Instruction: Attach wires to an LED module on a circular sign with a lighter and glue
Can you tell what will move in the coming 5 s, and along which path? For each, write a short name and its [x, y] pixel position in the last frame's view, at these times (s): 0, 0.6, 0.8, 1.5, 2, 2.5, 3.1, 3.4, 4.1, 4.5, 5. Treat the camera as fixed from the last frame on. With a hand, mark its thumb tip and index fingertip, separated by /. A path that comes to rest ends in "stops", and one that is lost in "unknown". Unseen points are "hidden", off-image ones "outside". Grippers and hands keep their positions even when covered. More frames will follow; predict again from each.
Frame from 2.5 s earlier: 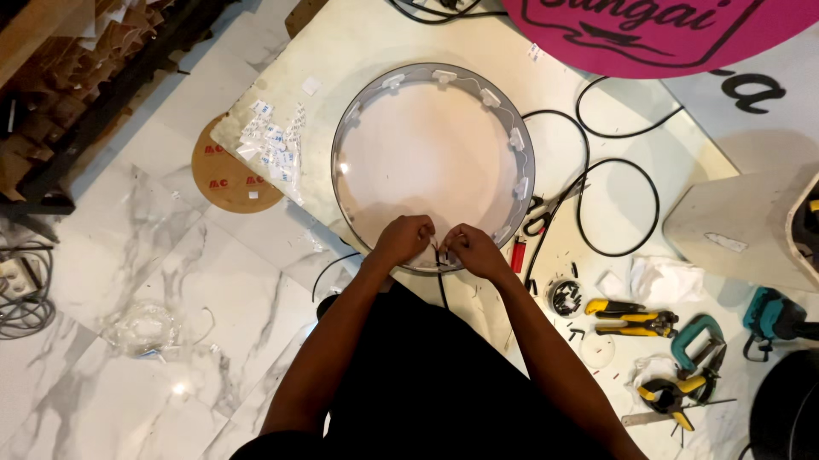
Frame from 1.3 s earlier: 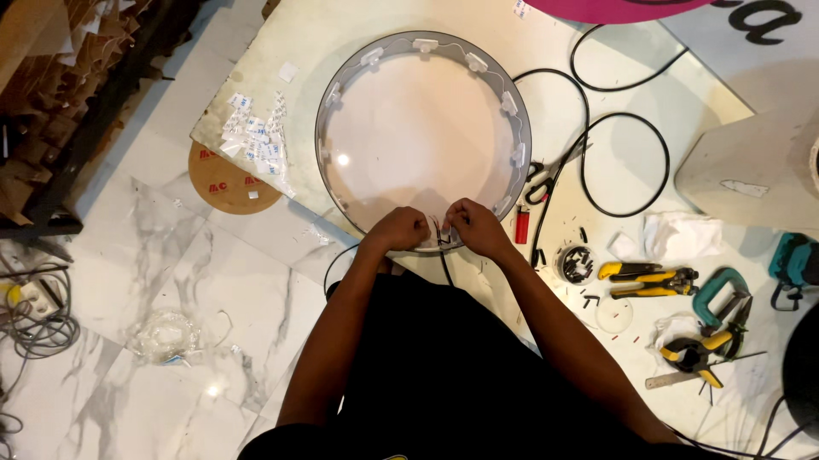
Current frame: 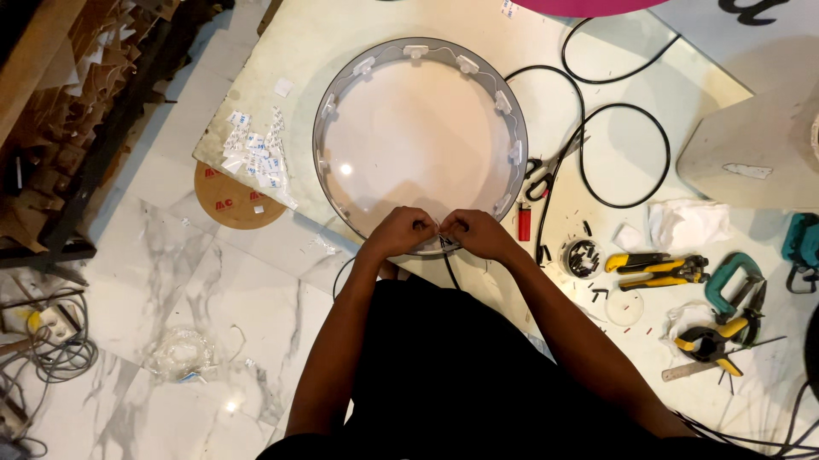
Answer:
left hand: [439, 228]/[433, 230] [438, 234]/[434, 233] [438, 232]/[434, 232] [435, 228]/[430, 229] [435, 218]/[434, 223] [425, 215]/[429, 220] [429, 226]/[436, 218] [437, 232]/[445, 224] [441, 239]/[446, 232] [439, 235]/[445, 233] [435, 231]/[445, 221]

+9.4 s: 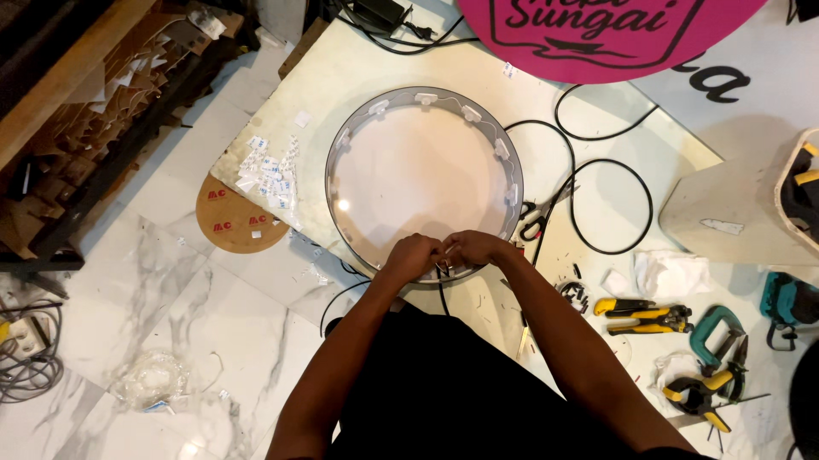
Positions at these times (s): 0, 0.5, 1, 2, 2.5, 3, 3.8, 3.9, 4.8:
right hand: [447, 264]/[442, 252] [444, 262]/[437, 250] [447, 255]/[444, 245] [450, 249]/[442, 244] [444, 264]/[436, 265] stops

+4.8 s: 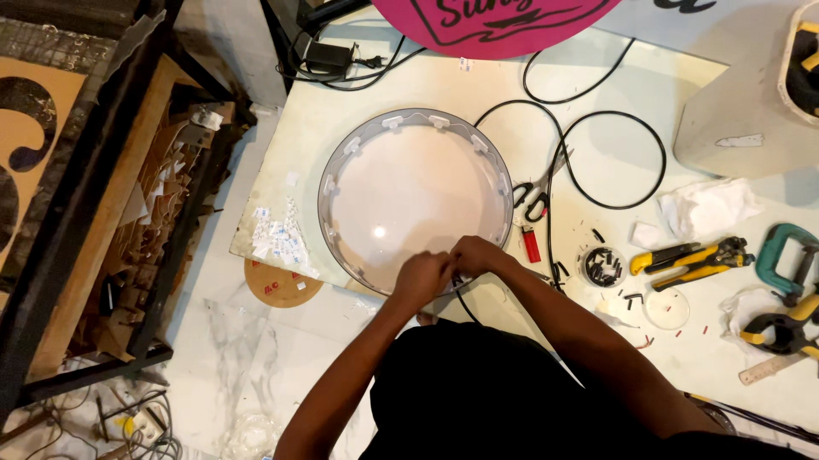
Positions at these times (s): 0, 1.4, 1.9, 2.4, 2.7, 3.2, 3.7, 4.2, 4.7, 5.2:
left hand: [450, 268]/[450, 266] [438, 275]/[434, 281] [441, 270]/[444, 263] [442, 270]/[447, 267] [444, 269]/[441, 269] [441, 263]/[441, 263] [440, 271]/[443, 268] [446, 266]/[447, 273] [441, 269]/[443, 266] [441, 271]/[443, 274]

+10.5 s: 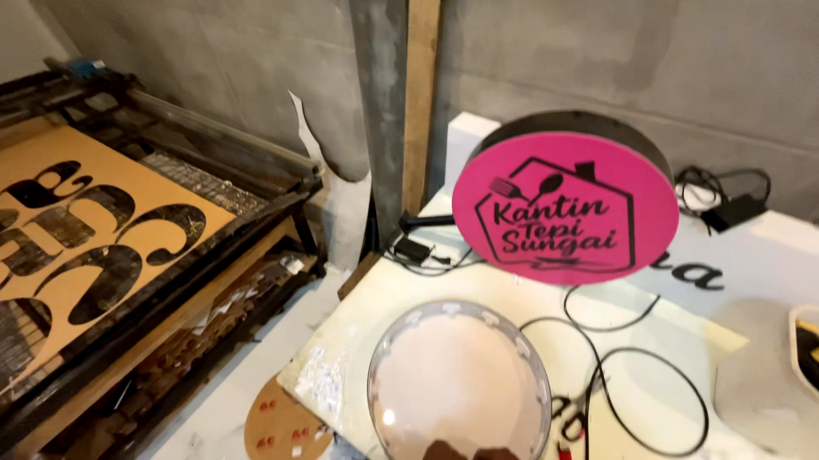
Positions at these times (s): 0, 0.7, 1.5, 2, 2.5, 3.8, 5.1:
left hand: outside/[463, 458] outside outside outside/[471, 458] outside/[473, 456] outside outside
right hand: [472, 450]/[473, 452] outside [481, 458]/outside [483, 459]/outside outside outside [474, 459]/[481, 455]

